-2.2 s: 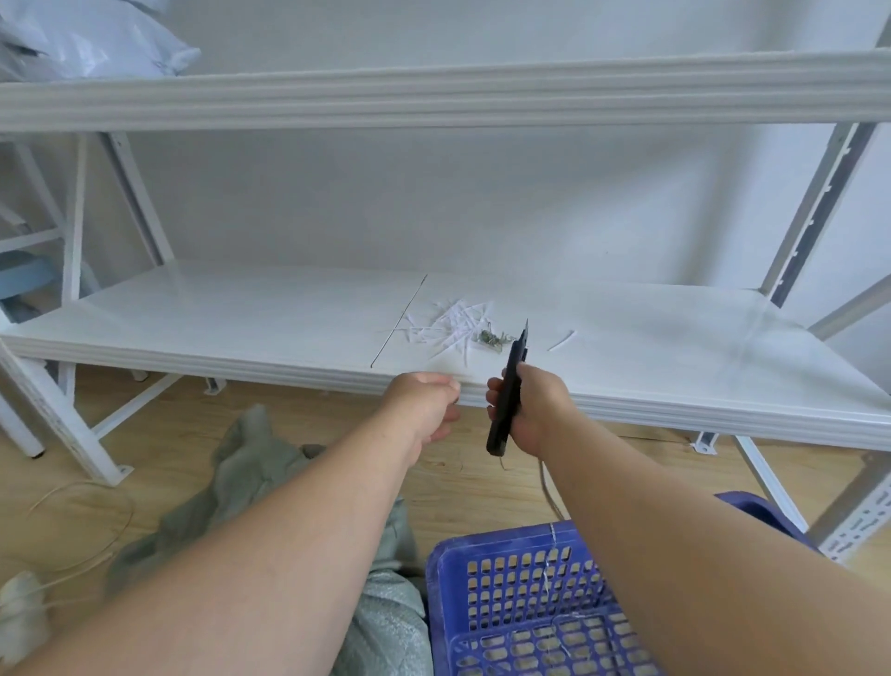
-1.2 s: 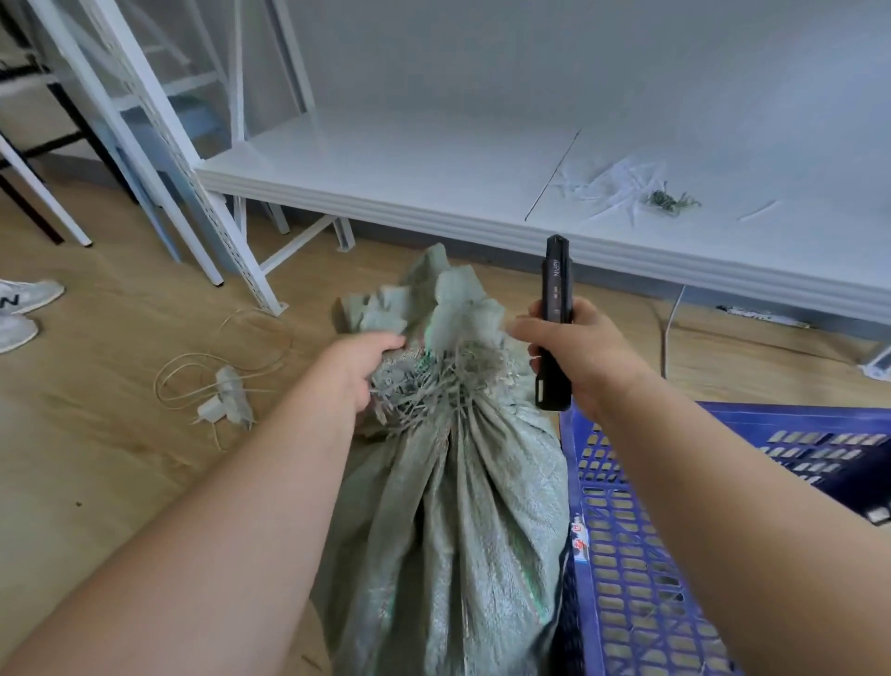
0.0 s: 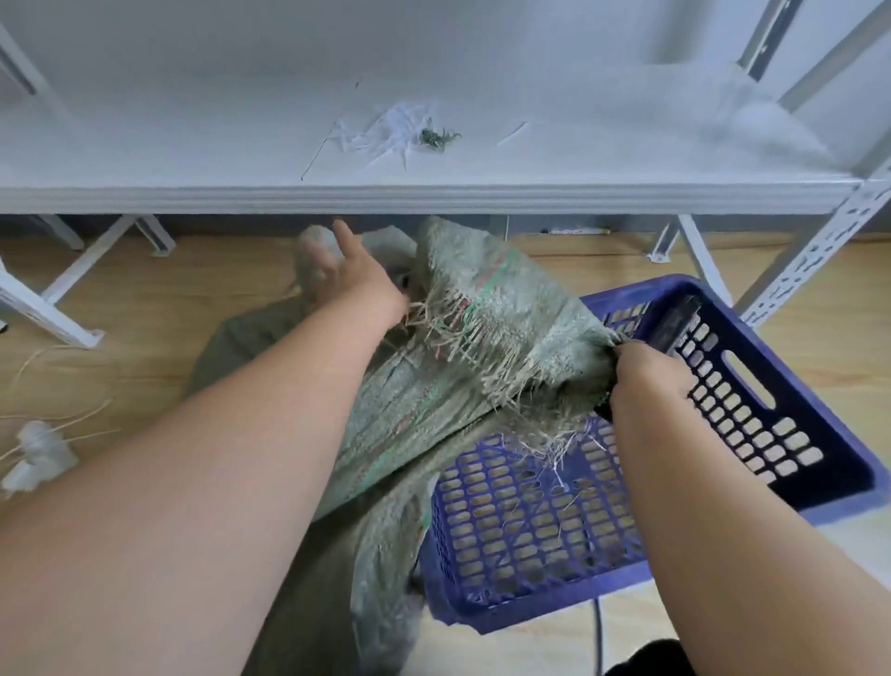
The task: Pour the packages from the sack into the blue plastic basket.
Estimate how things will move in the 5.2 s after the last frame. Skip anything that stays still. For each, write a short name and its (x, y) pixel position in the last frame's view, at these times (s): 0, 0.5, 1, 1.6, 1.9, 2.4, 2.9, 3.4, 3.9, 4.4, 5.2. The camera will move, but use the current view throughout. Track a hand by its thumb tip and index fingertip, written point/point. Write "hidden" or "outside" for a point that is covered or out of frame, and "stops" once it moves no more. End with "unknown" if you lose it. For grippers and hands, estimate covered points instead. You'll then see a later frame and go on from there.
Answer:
black utility knife: (654, 348) (559, 297) (622, 265) (480, 290) (511, 323) (467, 316) (279, 351) (295, 377) (346, 367) outside (689, 31)
green woven sack: (397, 425) (338, 417) (368, 449) (381, 478) (359, 469) (357, 472) (332, 473) (342, 465) (254, 421) (134, 106) (277, 80)
left hand: (398, 303)/(338, 222) (486, 380)/(514, 375) (402, 334)/(392, 270) (429, 295)/(429, 281) (300, 332)/(340, 296) (298, 382)/(297, 359) (199, 418)/(208, 400) (186, 437)/(197, 436) (79, 346)/(98, 348) (340, 126)/(366, 142) (552, 29)/(539, 25)
right hand: (626, 350)/(637, 348) (518, 313)/(527, 289) (611, 299)/(616, 283) (399, 300)/(453, 298) (510, 355)/(511, 343) (455, 368)/(476, 313) (306, 377)/(285, 358) (317, 397)/(312, 380) (347, 395)/(356, 386) outside (742, 116)/(729, 131)

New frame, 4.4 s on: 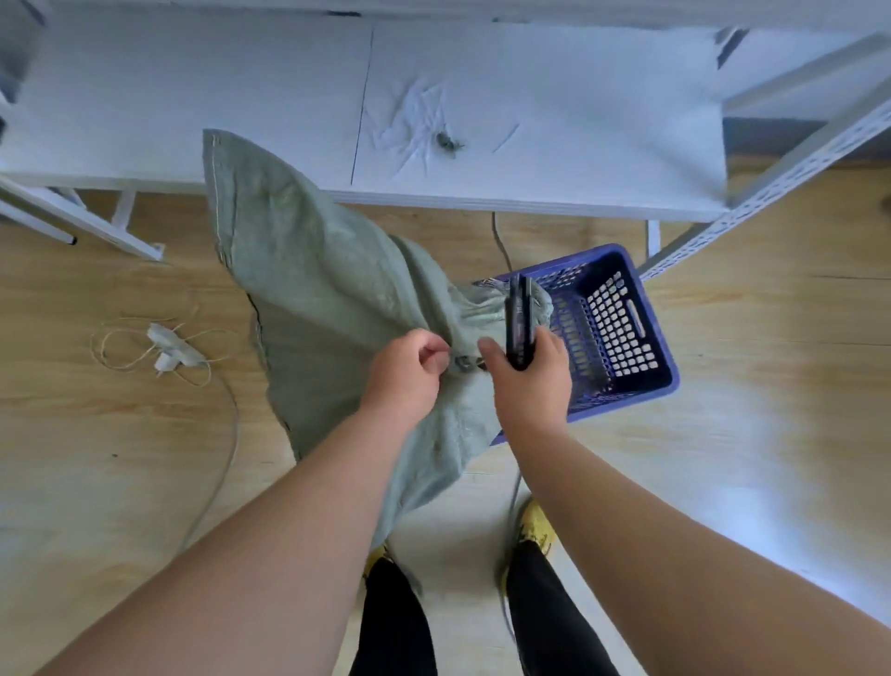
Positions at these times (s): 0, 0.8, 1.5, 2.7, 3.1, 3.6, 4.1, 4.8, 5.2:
black utility knife: (519, 328) (541, 330) (645, 400) (717, 247) (747, 210) (674, 206) outside outside outside
green woven sack: (369, 328) (418, 317) (511, 361) (640, 411) (556, 406) (525, 403) (633, 336) outside (880, 303)
left hand: (442, 352)/(447, 348) (498, 365)/(495, 362) (472, 253)/(448, 236) (639, 237)/(666, 227) (490, 477)/(481, 476) (452, 474)/(452, 460) (568, 240)/(604, 221) outside (790, 266)/(686, 110)
right hand: (478, 338)/(502, 349) (539, 374)/(542, 365) (630, 424)/(631, 417) (647, 265)/(656, 248) (687, 231)/(695, 232) (629, 230)/(634, 228) (859, 179)/(879, 180) outside outside

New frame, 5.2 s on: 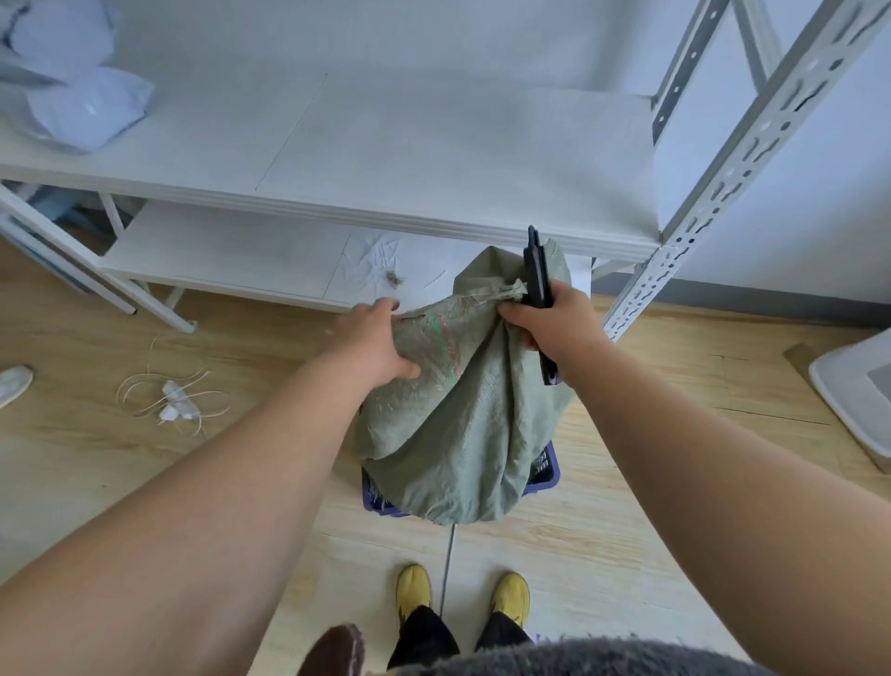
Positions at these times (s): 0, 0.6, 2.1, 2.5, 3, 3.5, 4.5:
black utility knife: (540, 300) (531, 324) (480, 198) (472, 215) (491, 229) (506, 274) (546, 301)
green woven sack: (466, 397) (453, 403) (430, 347) (439, 362) (445, 350) (442, 347) (428, 355)
left hand: (424, 374)/(394, 299) (444, 358)/(443, 338) (449, 272)/(433, 256) (424, 260)/(416, 254) (419, 236)/(413, 233) (437, 257)/(415, 249) (351, 286)/(341, 296)
right hand: (503, 307)/(518, 307) (492, 309)/(505, 300) (414, 199)/(432, 198) (411, 218)/(435, 213) (428, 220)/(454, 206) (455, 267)/(478, 247) (521, 290)/(532, 290)

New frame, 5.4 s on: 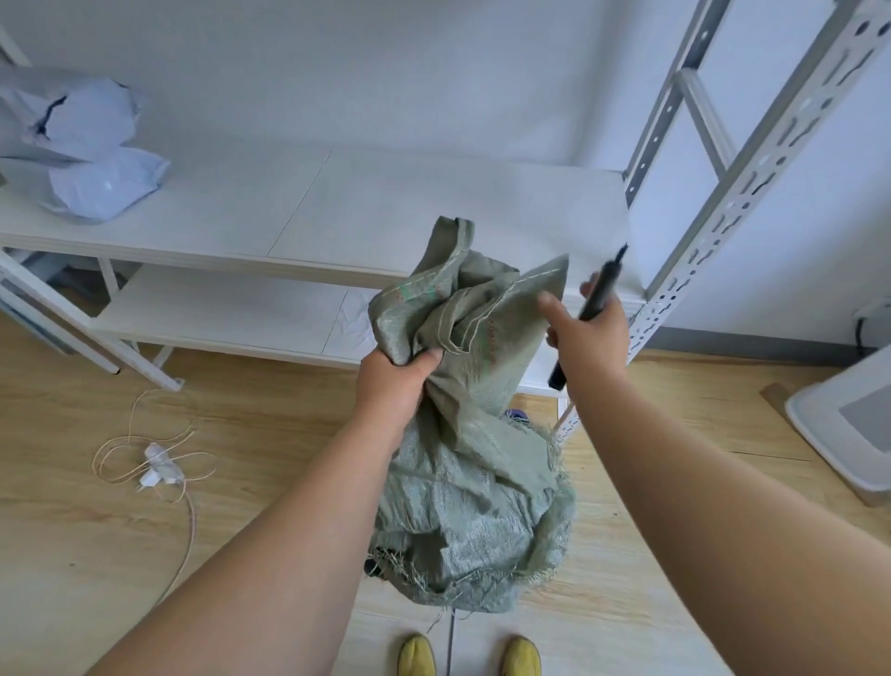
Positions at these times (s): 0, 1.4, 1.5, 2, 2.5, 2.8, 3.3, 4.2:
black utility knife: (590, 312) (604, 294) (602, 292) (639, 259) (604, 287) (597, 309) (632, 300) (483, 293)
green woven sack: (466, 432) (472, 436) (470, 433) (453, 413) (440, 437) (446, 448) (454, 445) (462, 469)
left hand: (440, 347)/(429, 345) (383, 315)/(300, 269) (414, 305)/(397, 219) (446, 260)/(437, 257) (446, 305)/(449, 298) (451, 317)/(450, 306) (434, 305)/(430, 297) (453, 315)/(473, 324)
right hand: (546, 291)/(572, 285) (573, 276)/(583, 287) (565, 277)/(576, 288) (601, 258)/(605, 269) (582, 293)/(587, 301) (590, 305)/(593, 310) (603, 300)/(604, 307) (455, 303)/(462, 273)

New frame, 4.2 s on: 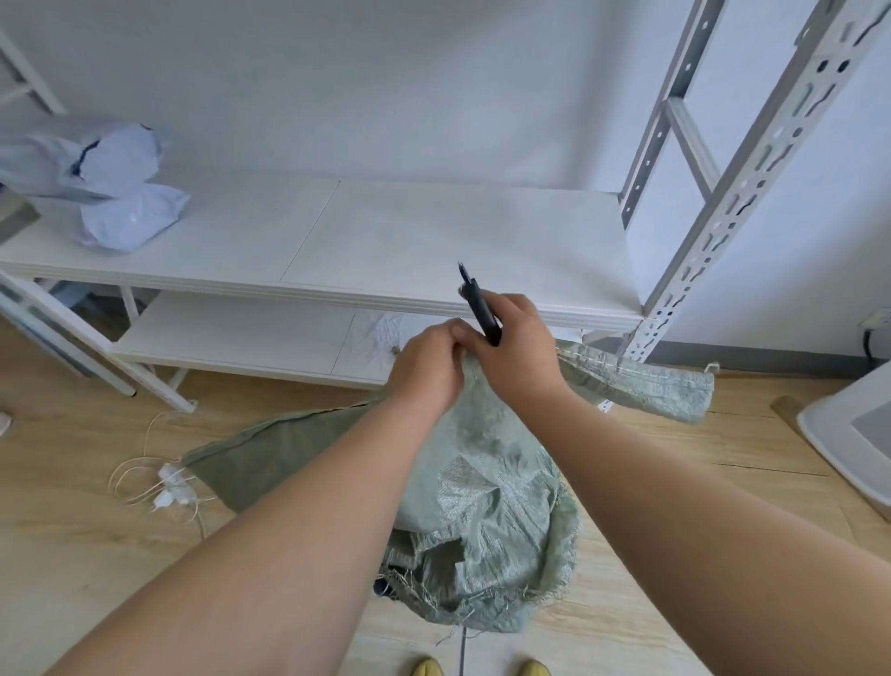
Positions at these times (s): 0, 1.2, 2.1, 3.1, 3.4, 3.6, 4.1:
black utility knife: (483, 314) (519, 359) (522, 289) (474, 383) (495, 365) (504, 354) (509, 388)
green woven sack: (466, 481) (453, 474) (436, 454) (449, 471) (454, 458) (458, 435) (466, 438)
left hand: (456, 335)/(475, 343) (396, 361)/(393, 353) (344, 322)/(341, 319) (389, 351)/(358, 334) (454, 323)/(418, 306) (483, 426)/(405, 349) (419, 393)/(424, 363)
right hand: (457, 324)/(464, 295) (487, 362)/(502, 354) (497, 295)/(505, 298) (422, 395)/(441, 355) (466, 367)/(473, 357) (473, 343)/(484, 354) (454, 352)/(478, 371)

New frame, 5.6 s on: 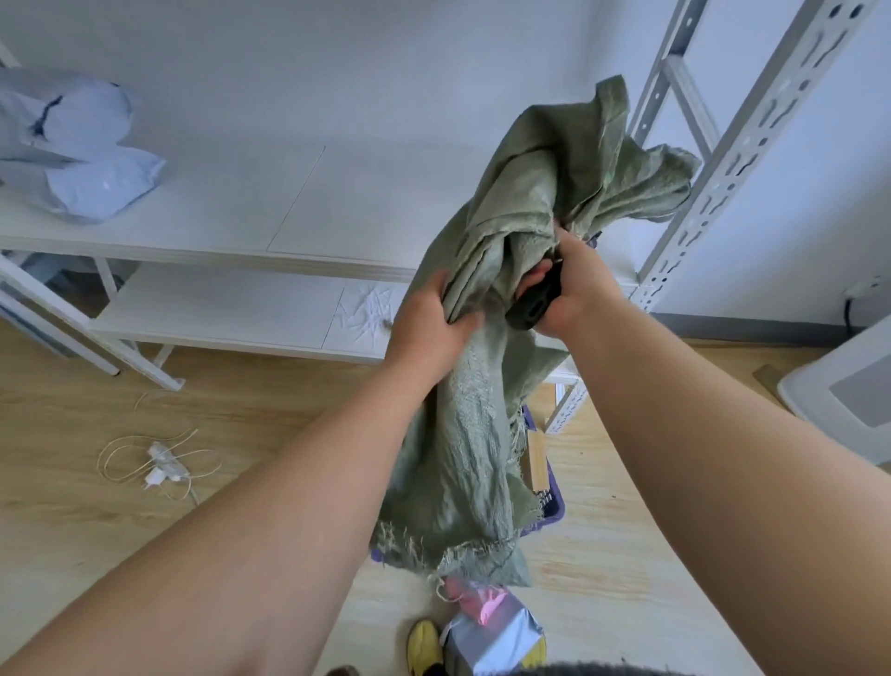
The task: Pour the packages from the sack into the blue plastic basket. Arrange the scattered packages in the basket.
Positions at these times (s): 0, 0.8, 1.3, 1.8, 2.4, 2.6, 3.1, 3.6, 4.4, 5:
black utility knife: (540, 293) (755, 344) outside outside outside outside outside (706, 561) (621, 634) (567, 571)
green woven sack: (484, 342) (662, 343) (814, 435) (763, 469) (777, 486) (815, 483) (817, 470) (664, 544) (657, 589) (639, 571)
left hand: (482, 309)/(466, 279) (654, 378)/(643, 360) (868, 489)/(831, 460) (742, 474)/(707, 435) (861, 438)/(806, 348) (881, 448)/(826, 386) (715, 486)/(678, 464) (577, 557)/(573, 555) (593, 629)/(583, 602) (532, 583)/(528, 574)
right hand: (536, 221)/(544, 248) (757, 275)/(756, 307) outside (854, 446)/(868, 458) (872, 445)/(873, 434) outside outside (727, 580)/(710, 562) (624, 656)/(637, 646) (565, 579)/(564, 568)

